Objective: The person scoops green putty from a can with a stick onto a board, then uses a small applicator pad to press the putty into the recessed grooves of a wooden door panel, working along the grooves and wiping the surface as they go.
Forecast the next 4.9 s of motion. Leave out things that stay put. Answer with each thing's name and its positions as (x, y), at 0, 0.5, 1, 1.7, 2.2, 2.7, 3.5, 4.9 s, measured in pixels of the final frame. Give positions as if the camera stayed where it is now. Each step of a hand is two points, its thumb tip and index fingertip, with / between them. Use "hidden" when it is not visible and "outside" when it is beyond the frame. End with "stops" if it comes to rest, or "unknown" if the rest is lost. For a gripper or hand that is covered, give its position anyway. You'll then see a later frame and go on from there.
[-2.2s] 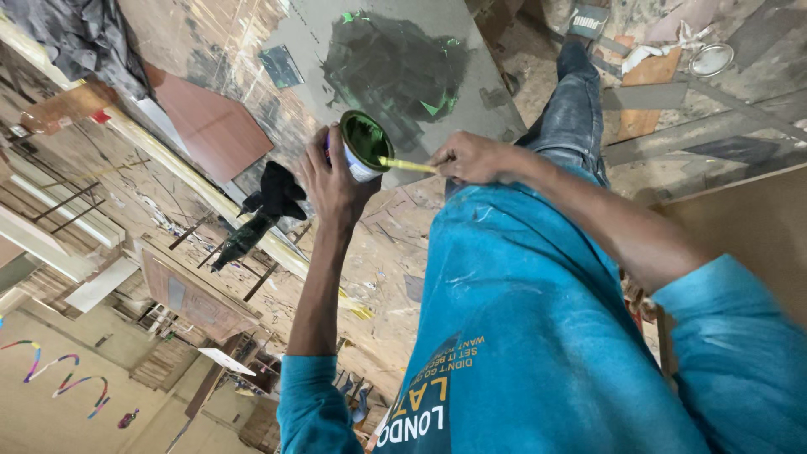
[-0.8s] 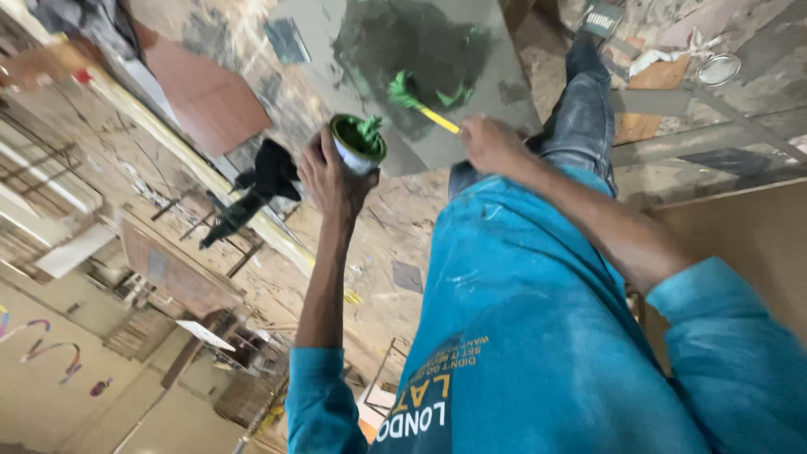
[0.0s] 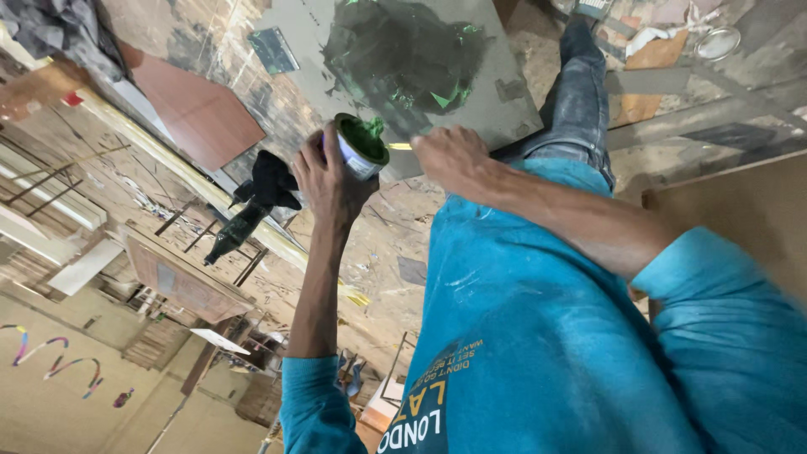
open can of green putty: (359, 146) (358, 145) (360, 143) (356, 144) (362, 144) (343, 146) (338, 142) (367, 139)
thin yellow stick: (401, 146) (412, 144) (398, 148) (405, 141) (405, 154) (405, 158) (404, 139) (463, 150)
left hand: (376, 167)/(332, 121) (375, 182)/(324, 115) (370, 178)/(333, 111) (373, 180)/(325, 115) (373, 174)/(340, 109) (357, 173)/(319, 122) (363, 172)/(301, 120) (398, 157)/(331, 123)
right hand: (427, 151)/(426, 148) (440, 153)/(428, 145) (424, 153)/(425, 149) (435, 154)/(427, 161) (423, 159)/(428, 161) (426, 163)/(424, 176) (425, 152)/(423, 150) (480, 145)/(472, 140)

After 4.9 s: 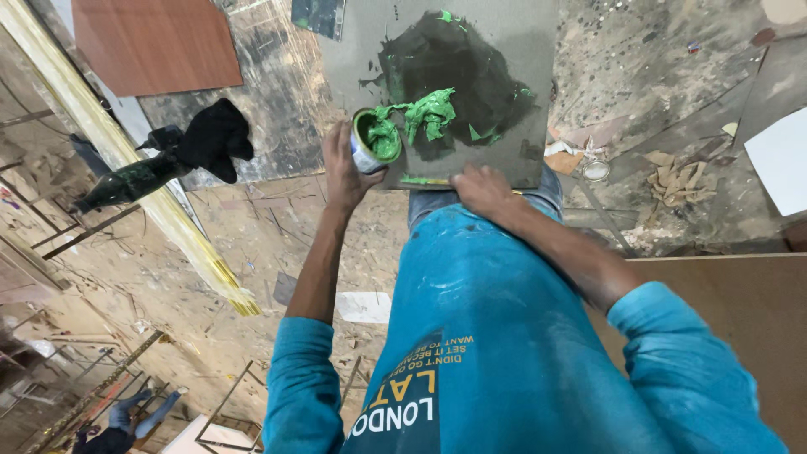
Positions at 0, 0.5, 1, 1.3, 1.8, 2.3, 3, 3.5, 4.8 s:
open can of green putty: (373, 139) (375, 171) (374, 161) (377, 155) (397, 172) (387, 160) (368, 130) (373, 149) (354, 122)
thin yellow stick: (444, 183) (401, 187) (385, 169) (411, 167) (506, 139) (410, 145) (504, 128) (403, 152) (499, 60)
left hand: (391, 168)/(349, 108) (375, 198)/(349, 150) (383, 194)/(334, 149) (383, 182)/(334, 141) (370, 200)/(376, 132) (355, 163)/(386, 143) (353, 147)/(362, 114) (341, 149)/(360, 142) (403, 126)/(342, 116)
right hand: (462, 183)/(453, 177) (420, 191)/(420, 188) (406, 183)/(400, 174) (433, 185)/(428, 170) (429, 152)/(413, 129) (451, 136)/(421, 134) (422, 120)/(405, 103) (425, 150)/(407, 146) (521, 63)/(522, 52)

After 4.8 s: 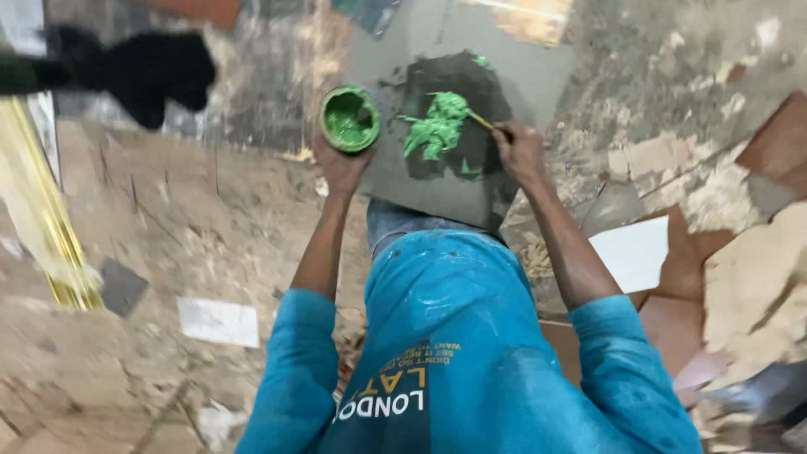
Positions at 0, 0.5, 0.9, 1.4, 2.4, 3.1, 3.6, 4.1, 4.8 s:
open can of green putty: (349, 120) (361, 120) (360, 117) (357, 119) (230, 55) stops
thin yellow stick: (482, 121) (496, 102) (501, 104) (530, 58) (291, 54) stops
flat dark metal scraper: (368, 13) (368, 13) (368, 13) (368, 13) (419, 4) outside outside (446, 63) (464, 146)
small red hardener tube: hidden hidden hidden hidden hidden hidden outside (300, 33) (444, 113)
left hand: (380, 142)/(322, 109) (393, 143)/(337, 119) (393, 141)/(338, 115) (399, 139)/(337, 110) (192, 81)/(163, 71) unknown
right hand: (493, 130)/(495, 122) (521, 120)/(537, 118) (534, 119)/(541, 119) (556, 86)/(565, 87) (427, 30)/outside outside outside (446, 78)/(447, 62) (466, 158)/(466, 154)

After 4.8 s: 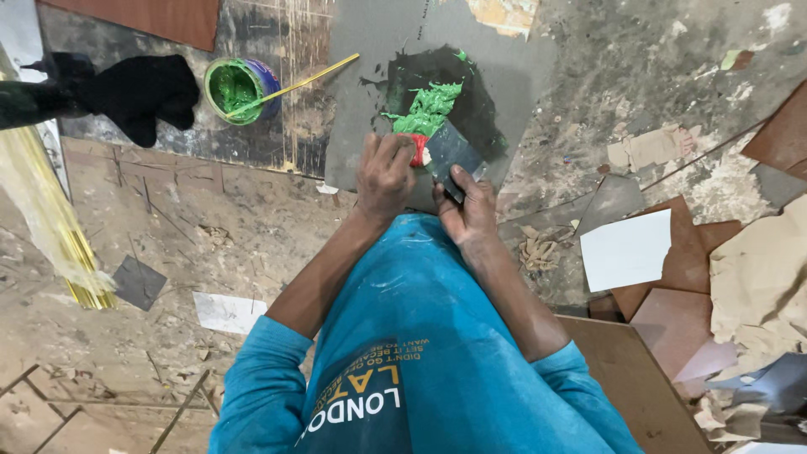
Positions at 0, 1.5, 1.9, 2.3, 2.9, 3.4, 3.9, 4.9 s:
gray mixing board: (435, 103) (435, 103) (435, 103) (421, 105) (341, 219) (54, 382) outside outside
flat dark metal scraper: (453, 159) (494, 152) (514, 131) (555, 88) hidden hidden hidden outside
small red hardener tube: (417, 150) (328, 136) (313, 124) (300, 113) (300, 113) hidden hidden hidden
left hand: (403, 161)/(412, 146) (346, 132)/(341, 123) (333, 147)/(307, 141) (430, 154)/(433, 161) (372, 242)/(373, 211) (111, 348)/(104, 334) (11, 389)/(10, 380) outside
right hand: (456, 170)/(456, 165) (493, 166)/(500, 159) (509, 145)/(524, 130) (559, 90)/(551, 91) (275, 212)/(272, 212) (156, 399)/(169, 395) unknown

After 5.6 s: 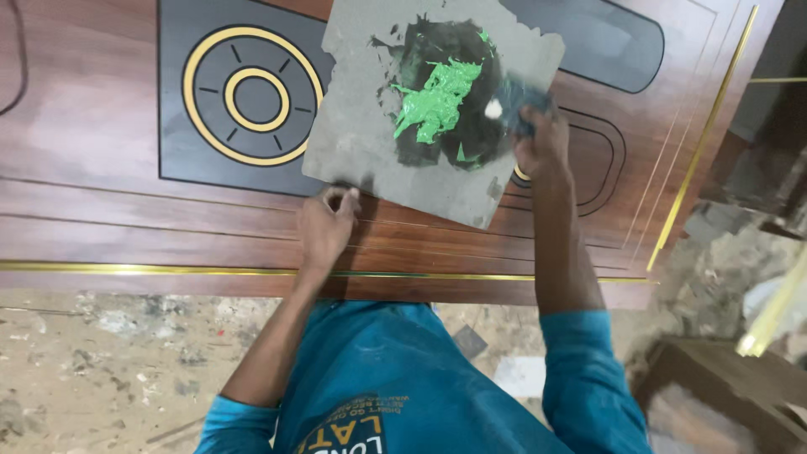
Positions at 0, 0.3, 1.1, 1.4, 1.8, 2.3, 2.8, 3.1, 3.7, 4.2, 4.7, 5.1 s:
gray mixing board: (432, 95) (404, 69) stops
flat dark metal scraper: (520, 107) (509, 70) (429, 179) (514, 162) (478, 132) (464, 100) (440, 148) (521, 79) (456, 147) (484, 135) (512, 124) (513, 118)
left hand: (364, 185)/(354, 186) (392, 185)/(359, 129) (405, 196)/(373, 143) (405, 194)/(385, 136) (397, 192)/(385, 138) (402, 194)/(384, 134) (401, 192)/(385, 137) (405, 196)/(389, 138) (408, 197)/(384, 138) (414, 198)/(388, 140) stops
right hand: (525, 110)/(531, 99) (510, 70)/(512, 66) (434, 202)/(430, 168) (511, 171)/(512, 170) (474, 140)/(481, 135) (475, 122)/(463, 112) (450, 165)/(440, 145) (520, 85)/(526, 76) (469, 140)/(461, 138) (499, 156)/(496, 148) (493, 143)/(485, 129) (503, 144)/(496, 136)

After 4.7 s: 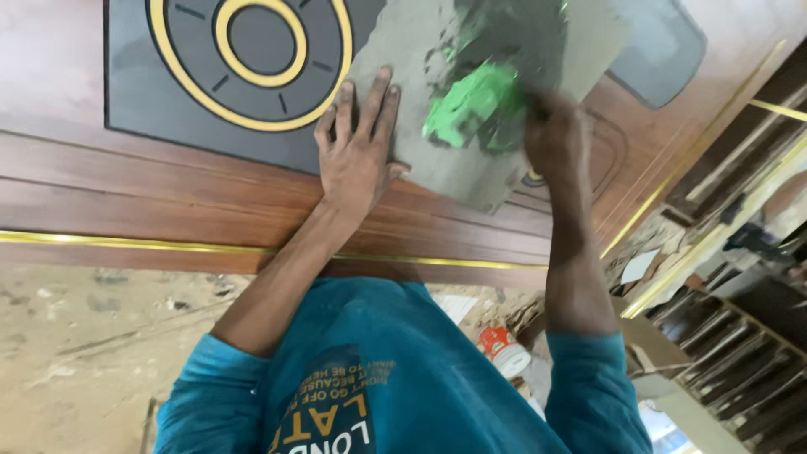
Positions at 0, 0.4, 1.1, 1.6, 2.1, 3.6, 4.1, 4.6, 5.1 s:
flat dark metal scraper: (527, 101) (532, 97) (542, 90) (548, 114) (553, 91) (447, 142) (518, 135) (494, 119) (505, 160)
left hand: (406, 170)/(392, 91) (406, 171)/(394, 93) (404, 174)/(396, 98) (409, 175)/(397, 99) (409, 177)/(398, 101) (409, 178)/(394, 103) (412, 180)/(398, 108) (409, 180)/(398, 100) (404, 156)/(401, 94)
right hand: (501, 117)/(496, 98) (511, 121)/(505, 108) (503, 123)/(493, 110) (536, 128)/(538, 118) (513, 112)/(513, 99) (455, 158)/(451, 136) (506, 143)/(509, 132) (506, 143)/(508, 112) (505, 165)/(493, 149)

